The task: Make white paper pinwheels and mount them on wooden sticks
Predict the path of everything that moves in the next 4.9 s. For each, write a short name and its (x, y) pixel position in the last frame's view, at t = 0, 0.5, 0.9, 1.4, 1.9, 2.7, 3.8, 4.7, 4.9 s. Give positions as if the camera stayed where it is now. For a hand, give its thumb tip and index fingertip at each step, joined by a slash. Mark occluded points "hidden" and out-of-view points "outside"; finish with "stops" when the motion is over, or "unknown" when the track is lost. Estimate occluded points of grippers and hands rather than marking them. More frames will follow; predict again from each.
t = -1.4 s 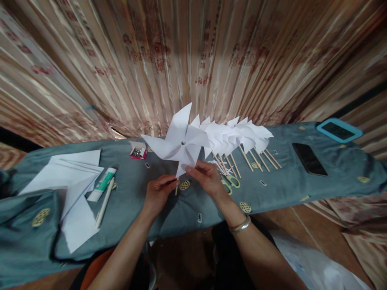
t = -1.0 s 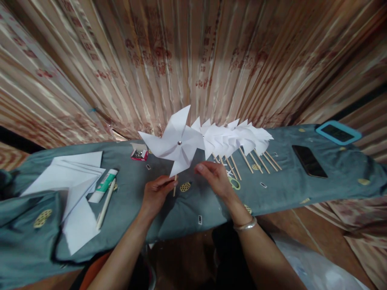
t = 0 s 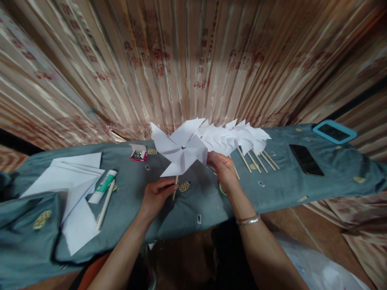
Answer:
white paper pinwheel on a wooden stick: (183, 147) (182, 146) (180, 145) (181, 145) (179, 145) (183, 147) (178, 144) stops
right hand: (210, 153)/(205, 163) (199, 161)/(200, 170) (190, 167)/(190, 175) (185, 170)/(184, 177) (199, 161)/(194, 170) (211, 152)/(208, 153) (193, 163)/(192, 172) (184, 170)/(183, 180) (183, 172)/(182, 181)

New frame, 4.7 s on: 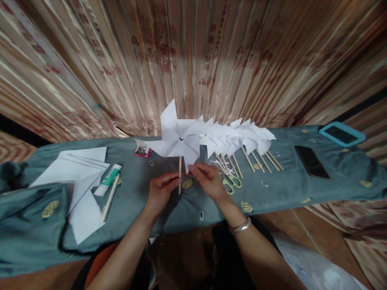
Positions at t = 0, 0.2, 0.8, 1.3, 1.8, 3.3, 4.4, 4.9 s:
white paper pinwheel on a wooden stick: (181, 139) (184, 140) (182, 139) (193, 145) (191, 143) (183, 140) (181, 139) (191, 145)
left hand: (184, 179)/(183, 174) (184, 179)/(183, 175) (183, 180)/(182, 175) (187, 185)/(186, 180) (186, 183)/(185, 179) (186, 180)/(183, 175) (186, 180)/(183, 175) (188, 188)/(187, 182)
right hand: (189, 166)/(188, 176) (187, 168)/(186, 178) (199, 163)/(198, 171) (225, 144)/(221, 143) (217, 150)/(214, 150) (190, 166)/(192, 174) (190, 165)/(188, 171) (225, 146)/(221, 144)

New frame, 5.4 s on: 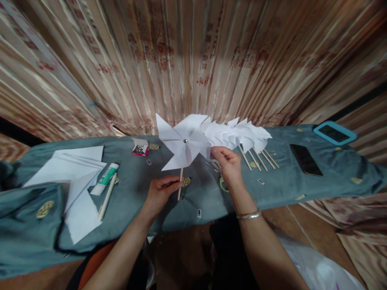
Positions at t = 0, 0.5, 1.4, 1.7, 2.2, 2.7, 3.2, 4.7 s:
white paper pinwheel on a wooden stick: (186, 141) (182, 139) (184, 139) (177, 137) (177, 136) (181, 139) (176, 128) (192, 135)
left hand: (184, 183)/(183, 179) (183, 181)/(182, 176) (185, 181)/(184, 175) (183, 179)/(182, 174) (185, 184)/(183, 176) (178, 189)/(179, 183) (168, 192)/(170, 186) (179, 195)/(184, 191)
right hand: (212, 150)/(210, 151) (199, 156)/(201, 160) (182, 166)/(184, 173) (175, 173)/(175, 174) (177, 172)/(175, 177) (181, 173)/(183, 179) (182, 160)/(183, 164) (225, 169)/(224, 170)

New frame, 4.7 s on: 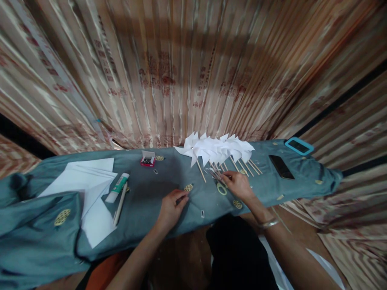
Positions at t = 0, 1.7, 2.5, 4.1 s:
black smartphone: (281, 167) (281, 166) (287, 188) (191, 202)
left hand: (187, 197)/(191, 194) (197, 204)/(199, 193) (196, 204)/(198, 193) (175, 199)/(188, 188)
right hand: (222, 175)/(221, 176) (277, 171)/(289, 172) (291, 192)/(282, 187) (189, 226)/(200, 195)

